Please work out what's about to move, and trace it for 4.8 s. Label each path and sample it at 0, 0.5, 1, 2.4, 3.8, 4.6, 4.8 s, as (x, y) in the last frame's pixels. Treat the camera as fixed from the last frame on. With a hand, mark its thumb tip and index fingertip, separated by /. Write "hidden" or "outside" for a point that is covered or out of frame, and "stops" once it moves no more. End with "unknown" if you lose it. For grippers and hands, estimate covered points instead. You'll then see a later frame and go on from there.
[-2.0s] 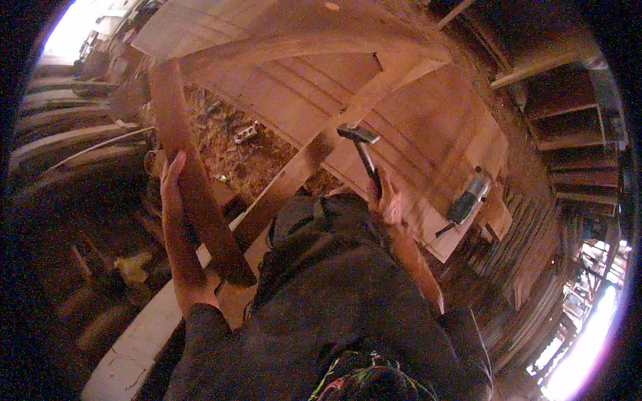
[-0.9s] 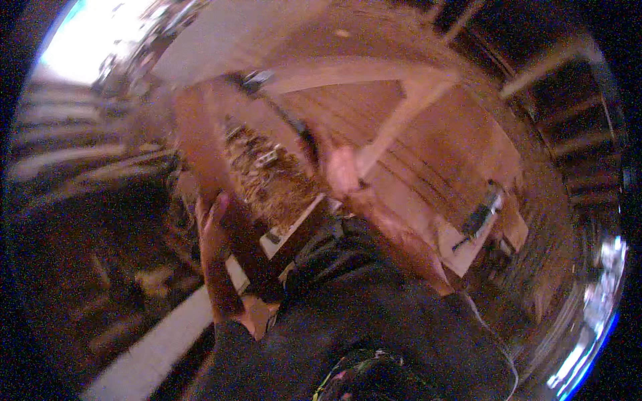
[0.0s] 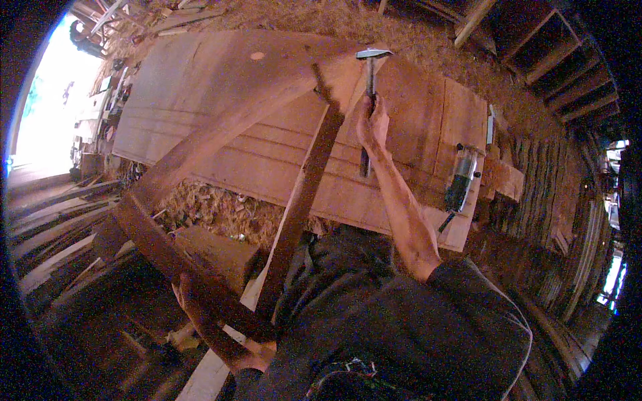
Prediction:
triangular wooden frame: (318, 155) (321, 157) (310, 165) (323, 172) (236, 111) (252, 108) (246, 107)
hammer with dark handle: (370, 95) (367, 94) (338, 108) (376, 156) (417, 189) (426, 180) (426, 180)
left hand: (181, 275)/(179, 263) (183, 282)/(185, 268) (178, 282)/(177, 271) (187, 265)/(193, 254) (140, 194)/(119, 180) (227, 196)/(223, 176) (218, 198)/(214, 185)
right hand: (366, 97)/(369, 96) (360, 99)/(366, 96) (334, 124)/(343, 108) (371, 169)/(378, 159) (407, 193)/(418, 187) (407, 115)/(426, 110) (383, 106)/(394, 104)

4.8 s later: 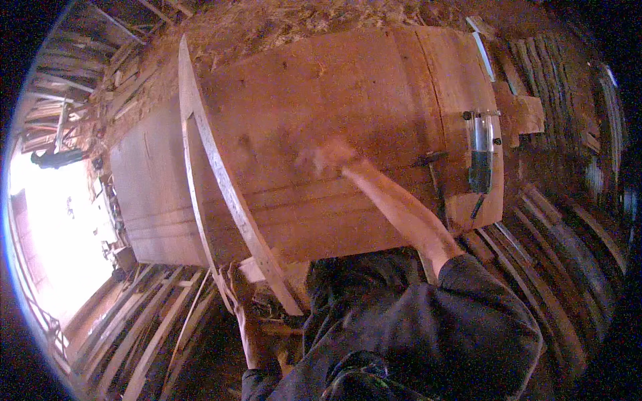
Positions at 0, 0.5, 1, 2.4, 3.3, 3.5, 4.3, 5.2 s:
triangular wooden frame: (220, 175) (191, 185) (208, 174) (258, 171) (254, 174) (264, 178) (327, 153) (340, 147)
left hand: (246, 272)/(236, 264) (219, 278)/(215, 272) (237, 277)/(228, 263) (256, 248)/(230, 224) (231, 221)/(210, 212) (233, 222)/(213, 214) (261, 186)/(243, 171) (275, 175)/(257, 151)
right hand: (356, 102)/(367, 91) (266, 90)/(271, 81) (302, 101)/(306, 85) (343, 286)/(347, 286) (357, 307)/(361, 291) (358, 305)/(359, 295) (357, 273)/(358, 272) (371, 252)/(371, 251)

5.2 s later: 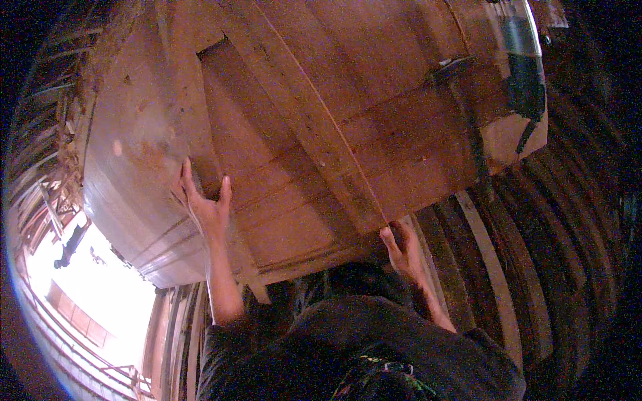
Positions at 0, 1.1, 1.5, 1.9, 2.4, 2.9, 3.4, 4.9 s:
triangular wooden frame: (291, 100) (287, 93) (284, 70) (282, 71) (282, 72) (281, 74) (280, 74) (284, 100)
left hand: (224, 175)/(187, 161) (222, 167)/(182, 140) (227, 164)/(185, 136) (226, 166)/(185, 138) (225, 164)/(184, 137) (225, 167)/(183, 139) stops
right hand: (382, 228)/(382, 220) (385, 224)/(391, 215) (387, 221)/(391, 217) (385, 224)/(389, 223) (385, 224)/(389, 222) (382, 227)/(395, 220) (387, 224)/(391, 222) (382, 222)/(383, 220)

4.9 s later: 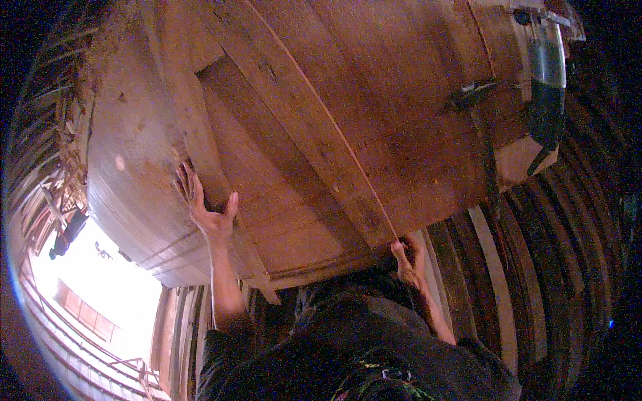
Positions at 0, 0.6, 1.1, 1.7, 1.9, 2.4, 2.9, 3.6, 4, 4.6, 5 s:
triangular wooden frame: (299, 120) (287, 96) (286, 96) (297, 87) (305, 122) (356, 141) (315, 93) (308, 99) (308, 103) (314, 103) (316, 107)
left hand: (237, 192)/(192, 168) (236, 192)/(191, 166) (235, 189)/(193, 165) (235, 187)/(191, 163) (229, 175)/(183, 151) (233, 159)/(179, 127) (234, 146)/(181, 113) (229, 154)/(181, 119) (227, 152)/(179, 117) (229, 148)/(181, 112) (232, 147)/(183, 108)
right hand: (394, 242)/(394, 238) (391, 244)/(395, 239) (392, 242)/(394, 243) (394, 242)/(395, 239) (398, 235)/(400, 228) (414, 229)/(420, 221) (404, 238)/(403, 229) (402, 245)/(400, 241) (403, 245)/(399, 240) (410, 241)/(406, 233) (413, 242)/(408, 235)

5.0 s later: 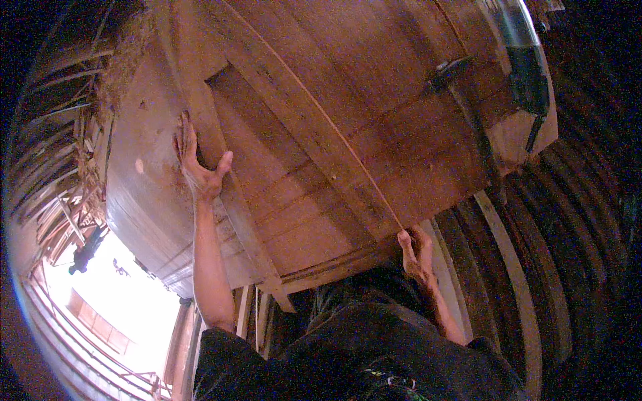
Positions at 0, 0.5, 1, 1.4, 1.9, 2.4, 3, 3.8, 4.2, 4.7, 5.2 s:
triangular wooden frame: (295, 112) (295, 114) (300, 111) (299, 113) (288, 109) (284, 107) (288, 105) (288, 102) (290, 101) (290, 97) (284, 102)
hammer with dark handle: (478, 126) (478, 126) (478, 126) (478, 126) (478, 126) (478, 126) (478, 126) (478, 126) (478, 126) (355, 63) (173, 116)
left hand: (230, 151)/(190, 120) (228, 154)/(189, 125) (231, 149)/(192, 118) (230, 151)/(190, 119) (229, 156)/(188, 125) (229, 157)/(187, 125) (230, 155)/(189, 124) (228, 150)/(192, 116) (227, 138)/(192, 114) stops
right hand: (400, 232)/(398, 228) (399, 234)/(398, 232) (404, 232)/(403, 231) (403, 231)/(402, 225) (396, 234)/(397, 238) (395, 236)/(395, 238) (398, 234)/(399, 239) (402, 230)/(405, 229) (481, 167)/(500, 156) (380, 121)/(381, 106) (200, 138)/(194, 105)

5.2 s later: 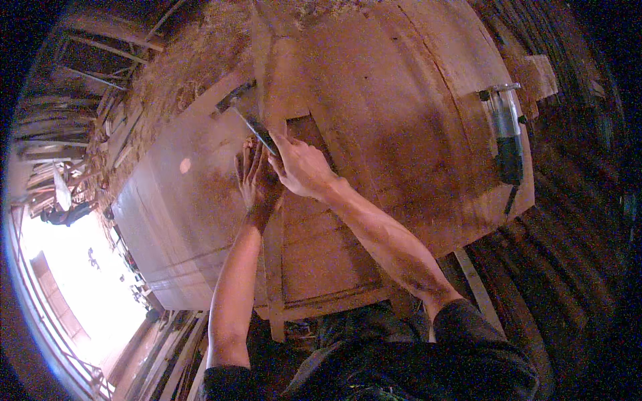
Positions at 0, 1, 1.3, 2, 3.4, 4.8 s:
hammer with dark handle: (260, 131) (264, 129) (324, 102) (358, 88) (271, 124) (333, 90)
right hand: (273, 158)/(277, 130) (269, 159)/(274, 132) (331, 133)/(324, 130) (359, 113)/(363, 108) (290, 156)/(284, 120) (352, 108)/(357, 81)

